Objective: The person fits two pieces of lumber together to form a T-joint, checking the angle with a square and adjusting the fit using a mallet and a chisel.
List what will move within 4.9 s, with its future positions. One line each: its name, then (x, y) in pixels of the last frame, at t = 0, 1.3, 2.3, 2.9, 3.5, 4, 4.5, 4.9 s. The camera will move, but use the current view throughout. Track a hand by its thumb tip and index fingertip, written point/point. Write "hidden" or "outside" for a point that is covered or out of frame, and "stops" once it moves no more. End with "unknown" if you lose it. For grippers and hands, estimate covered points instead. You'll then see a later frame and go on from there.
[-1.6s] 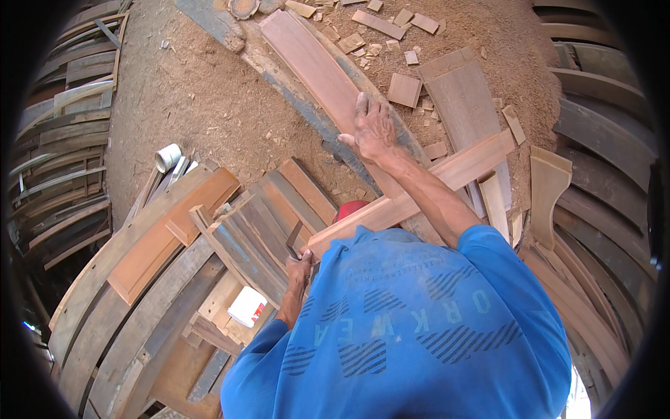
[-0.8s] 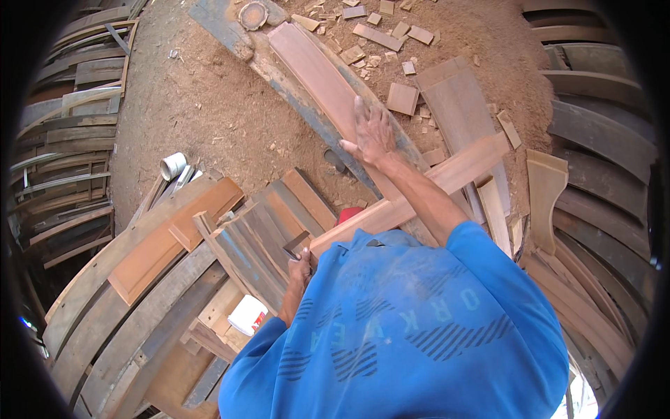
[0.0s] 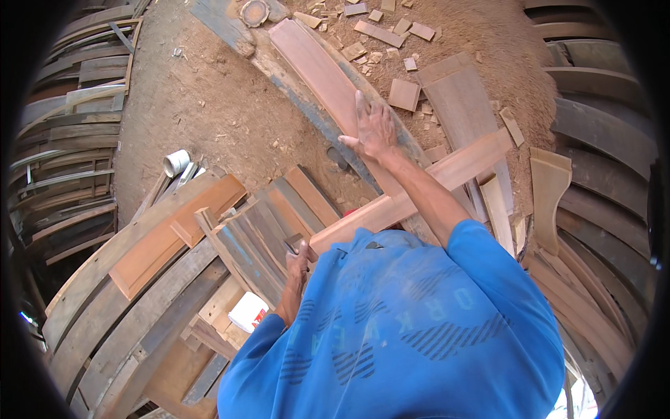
wooden T-joint assembly: (389, 184) (393, 177) (395, 204) (387, 179) (396, 178) stops
metal try square: (292, 245) (349, 154) (362, 128) (395, 148) (395, 127) (388, 127) (423, 112) (459, 213)
left hand: (299, 243)/(300, 251) (365, 198)/(361, 198) (388, 181)/(390, 167) (397, 187)/(367, 177) (396, 191)/(366, 177) (395, 191)/(368, 178) (392, 191)/(366, 175) (365, 189)/(351, 175)
right hand: (345, 138)/(363, 91) (438, 176)/(447, 168) (397, 184)/(392, 179) (408, 191)/(400, 166) (430, 162)/(422, 158) (427, 163)/(417, 158) (439, 166)/(435, 156) (438, 237)/(440, 228)

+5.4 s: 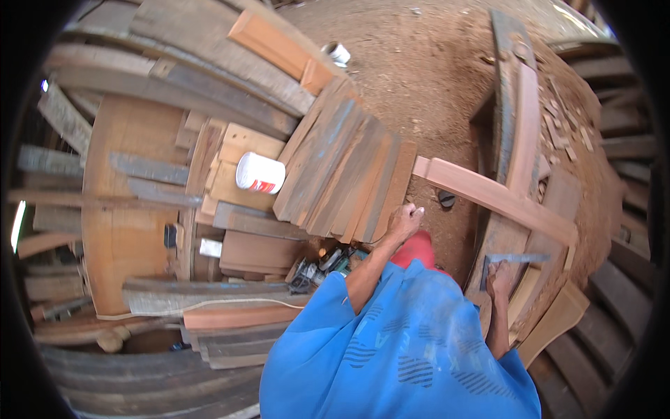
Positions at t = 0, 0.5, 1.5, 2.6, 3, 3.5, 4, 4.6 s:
wooden T-joint assembly: (518, 185) (518, 185) (518, 185) (513, 200) stops
metal try square: (510, 258) (515, 259) (515, 259) (515, 259) (515, 259) (515, 259) (515, 259) (530, 250)
left hand: (422, 211)/(415, 214) (315, 208)/(304, 209) (363, 233)/(364, 235) (505, 202)/(526, 187) (509, 198)/(515, 192) (512, 191)/(518, 195) (503, 183)/(520, 170) (516, 189)/(529, 175)
right hand: (493, 265)/(495, 266) (435, 218)/(437, 213) (424, 232)/(428, 231) (465, 275)/(468, 275) (465, 274)/(465, 276) (458, 270)/(458, 273) (468, 275)/(468, 277) (480, 265)/(480, 266)

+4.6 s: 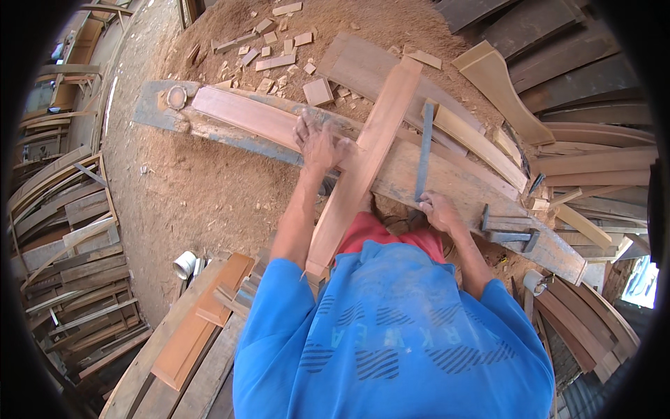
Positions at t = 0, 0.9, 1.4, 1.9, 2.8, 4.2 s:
wooden T-joint assembly: (351, 154) (342, 153) (347, 156) (343, 162) (263, 211) (308, 175)
left hand: (344, 143)/(328, 120) (303, 139)/(300, 150) (304, 140)/(300, 152) (280, 147)/(297, 143) (190, 276)/(184, 219) (168, 184)/(180, 124)
right hand: (422, 205)/(423, 200) (403, 151)/(407, 141) (393, 114)/(399, 115) (396, 119)/(400, 110) (394, 207)/(388, 172) (414, 151)/(403, 146)

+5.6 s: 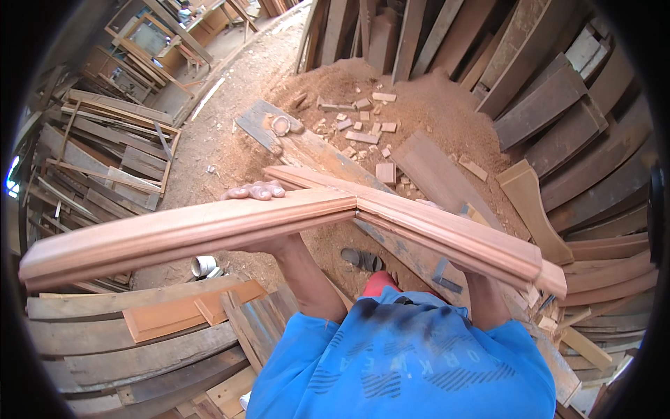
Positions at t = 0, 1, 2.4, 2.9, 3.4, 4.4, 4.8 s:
wooden T-joint assembly: (330, 201) (350, 250) (415, 243) (408, 246) (408, 193) (421, 205) (453, 257)
left hand: (213, 243)/(237, 195) (176, 336)/(149, 276) (199, 358)/(174, 306) (191, 337)/(168, 278) (176, 263)/(168, 192) (211, 270)/(197, 198) (276, 328)/(244, 300)
right hand: (429, 239)/(423, 212) (488, 291)/(494, 214) (515, 237)/(530, 181) (515, 234)/(528, 183) (412, 220)/(486, 156) (461, 232)/(513, 146) (476, 290)/(557, 209)

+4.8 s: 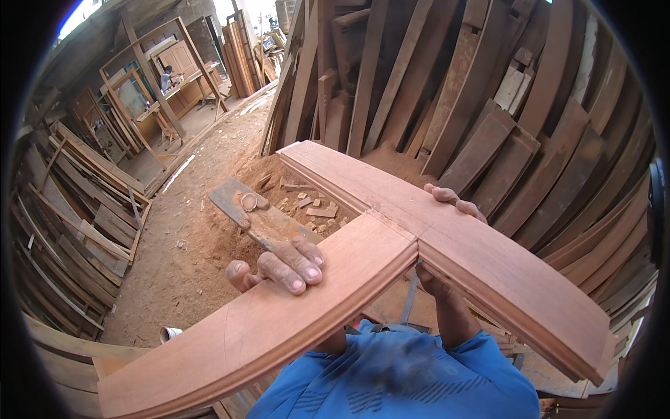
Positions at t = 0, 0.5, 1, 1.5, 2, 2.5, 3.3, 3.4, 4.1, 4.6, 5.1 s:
wooden T-joint assembly: (377, 239) (371, 251) (378, 244) (363, 243) (362, 281) (370, 289) (373, 291) (374, 291) (367, 287) stops
black mallet: hidden hidden hidden (505, 365) (505, 365) (505, 365) (505, 365) (498, 368) (495, 377) (403, 290) (435, 297)
left hand: (260, 310)/(242, 270) (255, 325)/(244, 289) (254, 351)/(258, 277) (257, 238)/(263, 210) (312, 265)/(316, 269) (339, 284)/(335, 294) (377, 284)/(370, 276) (377, 284)/(370, 275) (372, 275)/(361, 263) (357, 261)/(350, 250) (358, 260)/(352, 246)
right hand: (413, 278)/(460, 204) (406, 286)/(451, 206) (415, 275)/(438, 200) (405, 230)/(408, 213) (387, 262)/(392, 269) (392, 274)/(401, 283) (483, 331)/(489, 331) (498, 351)/(505, 355) (489, 374)/(487, 379) (392, 309)/(401, 310) (391, 280)/(401, 276)

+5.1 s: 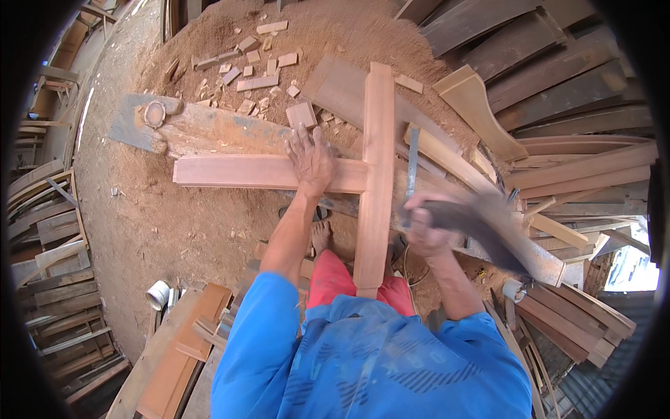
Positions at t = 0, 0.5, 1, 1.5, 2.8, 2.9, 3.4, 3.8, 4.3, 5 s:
black mallet: (476, 225) (423, 195) (465, 234) (595, 175) (488, 179) (541, 204) (407, 187) (481, 233) (487, 252) (495, 251)
left hand: (327, 144)/(313, 126) (328, 143)/(313, 127) (355, 165)/(347, 148) (312, 153)/(298, 134) (315, 140)/(298, 125) (318, 141)/(301, 124) (320, 140)/(303, 124) (360, 169)/(349, 150) (350, 165)/(338, 146) (249, 177)/(249, 185)
right hand: (414, 204)/(421, 188) (409, 223)/(410, 224) (445, 252)/(442, 257) (558, 195)/(537, 170) (452, 211)/(451, 203) (480, 203)/(477, 181) (401, 214)/(407, 212) (472, 244)/(465, 249) (473, 253)/(475, 260) (387, 151)/(391, 155)

